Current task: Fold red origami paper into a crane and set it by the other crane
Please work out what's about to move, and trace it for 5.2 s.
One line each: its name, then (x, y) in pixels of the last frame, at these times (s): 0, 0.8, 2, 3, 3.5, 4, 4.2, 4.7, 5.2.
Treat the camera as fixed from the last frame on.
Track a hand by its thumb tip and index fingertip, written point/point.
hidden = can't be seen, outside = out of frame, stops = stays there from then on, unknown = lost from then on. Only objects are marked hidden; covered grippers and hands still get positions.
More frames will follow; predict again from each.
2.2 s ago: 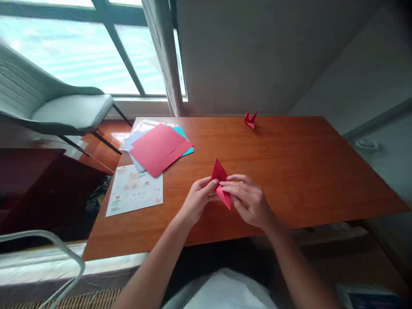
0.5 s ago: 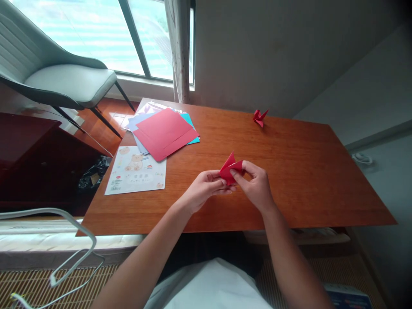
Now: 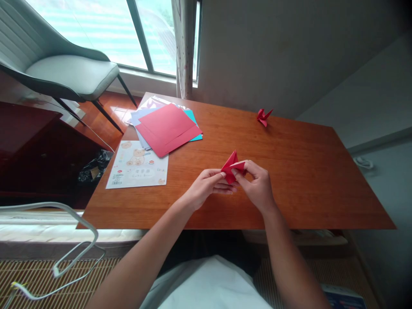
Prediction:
partly folded red origami paper: (232, 168) (228, 171) (229, 171) (228, 169) (229, 171) (225, 169) (223, 167) (223, 167) (226, 169)
left hand: (231, 173)/(234, 179) (223, 165)/(230, 174) (227, 169)/(223, 162) (232, 173)/(236, 168) (231, 174)/(235, 171) (227, 173)/(231, 169) (225, 172)/(228, 168) (220, 168)/(226, 168) (231, 172)/(232, 169)
right hand: (234, 170)/(232, 174) (235, 186)/(223, 177) (234, 173)/(232, 173) (240, 165)/(237, 158) (232, 162)/(231, 158) (232, 164)/(229, 163) (231, 171)/(225, 170) (230, 184)/(221, 181) (239, 176)/(235, 169)

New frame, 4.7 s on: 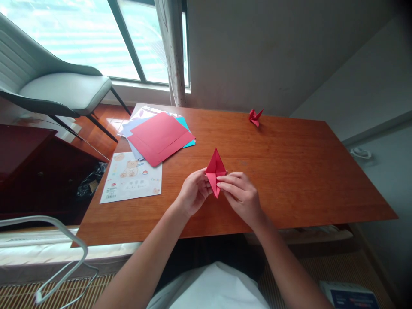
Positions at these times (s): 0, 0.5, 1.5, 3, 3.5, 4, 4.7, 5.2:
partly folded red origami paper: (216, 173) (219, 174) (223, 177) (223, 172) stops
left hand: (213, 173)/(219, 173) (223, 177)/(225, 173) (225, 179)/(229, 177) (221, 175)/(225, 174) (223, 175)/(228, 175) (222, 174)/(225, 173) (219, 174)/(222, 172) (218, 173)/(221, 171)
right hand: (224, 189)/(214, 186) (233, 180)/(228, 173) (233, 163)/(230, 160) (228, 177)/(232, 167) (231, 175)/(234, 169) (232, 174)/(235, 168) (233, 175)/(234, 174) (231, 172)/(232, 164)

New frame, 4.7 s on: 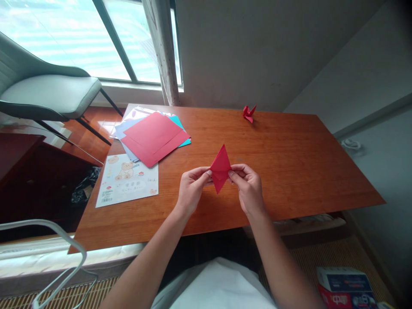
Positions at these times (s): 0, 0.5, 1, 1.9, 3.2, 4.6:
partly folded red origami paper: (220, 168) (219, 169) (215, 168) (217, 169) (221, 174) (229, 169)
left hand: (215, 171)/(218, 169) (214, 170)/(218, 168) (212, 169)/(215, 168) (214, 170)/(214, 171) (228, 180)/(226, 182) (230, 185)/(227, 192)
right hand: (229, 171)/(230, 170) (226, 168)/(228, 161) (221, 183)/(212, 185) (224, 170)/(220, 175) (226, 156)/(226, 157) (236, 148)/(231, 151)

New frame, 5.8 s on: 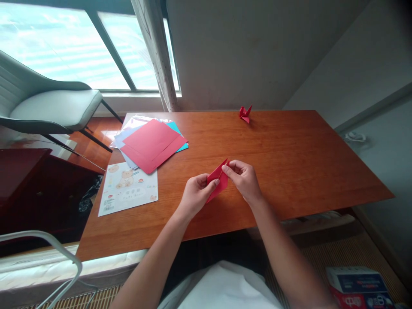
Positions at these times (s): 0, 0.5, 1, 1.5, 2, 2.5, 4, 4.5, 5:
partly folded red origami paper: (218, 179) (220, 179) (215, 168) (212, 169) (217, 160) stops
left hand: (222, 181)/(218, 187) (224, 181)/(222, 187) (208, 171)/(207, 175) (205, 161)/(202, 165) (217, 161)/(214, 165) (216, 163)/(215, 164) (214, 162)/(218, 161) (216, 163)/(218, 163) (219, 166)/(217, 165)
right hand: (222, 167)/(225, 174) (228, 159)/(229, 167) (232, 162)/(234, 162) (219, 166)/(217, 162) (226, 159)/(223, 154) (227, 160)/(224, 158) (219, 169)/(215, 167) (220, 164)/(221, 153) (220, 163)/(220, 158)

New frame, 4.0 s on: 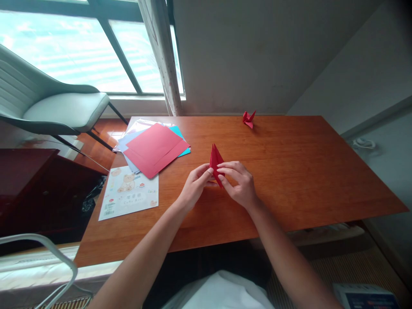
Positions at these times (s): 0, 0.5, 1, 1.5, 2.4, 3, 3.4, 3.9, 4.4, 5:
partly folded red origami paper: (216, 166) (219, 165) (217, 167) (215, 167) (218, 170) (228, 183) (237, 177) (226, 183) (215, 169) (218, 168)
left hand: (216, 169)/(220, 168) (218, 170)/(221, 170) (221, 174)/(219, 172) (221, 175)/(215, 171) (220, 173)/(215, 170) (230, 187)/(228, 185) (234, 193)/(229, 196) (231, 184)/(229, 190) (219, 170)/(221, 172) (217, 169)/(214, 173)
right hand: (221, 176)/(217, 174) (222, 171)/(224, 160) (222, 170)/(223, 164) (224, 170)/(222, 166) (221, 172)/(219, 172) (228, 165)/(226, 167) (244, 155)/(240, 156) (227, 164)/(224, 164) (222, 170)/(219, 168) (223, 168)/(221, 169)

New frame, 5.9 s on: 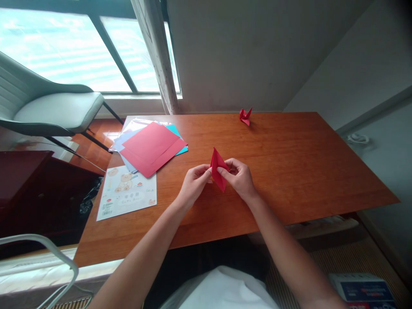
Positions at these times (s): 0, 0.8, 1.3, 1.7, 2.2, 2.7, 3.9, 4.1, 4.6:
left hand: (218, 169)/(221, 171) (216, 168)/(215, 171) (212, 170)/(214, 167) (211, 170)/(214, 169) (212, 169)/(215, 168) (212, 170)/(217, 167) (217, 172)/(217, 171) (218, 171)/(217, 169) (217, 171)/(211, 165)
right hand: (217, 169)/(219, 168) (219, 167)/(221, 163) (225, 169)/(223, 172) (225, 170)/(228, 169) (222, 171)/(218, 169) stops

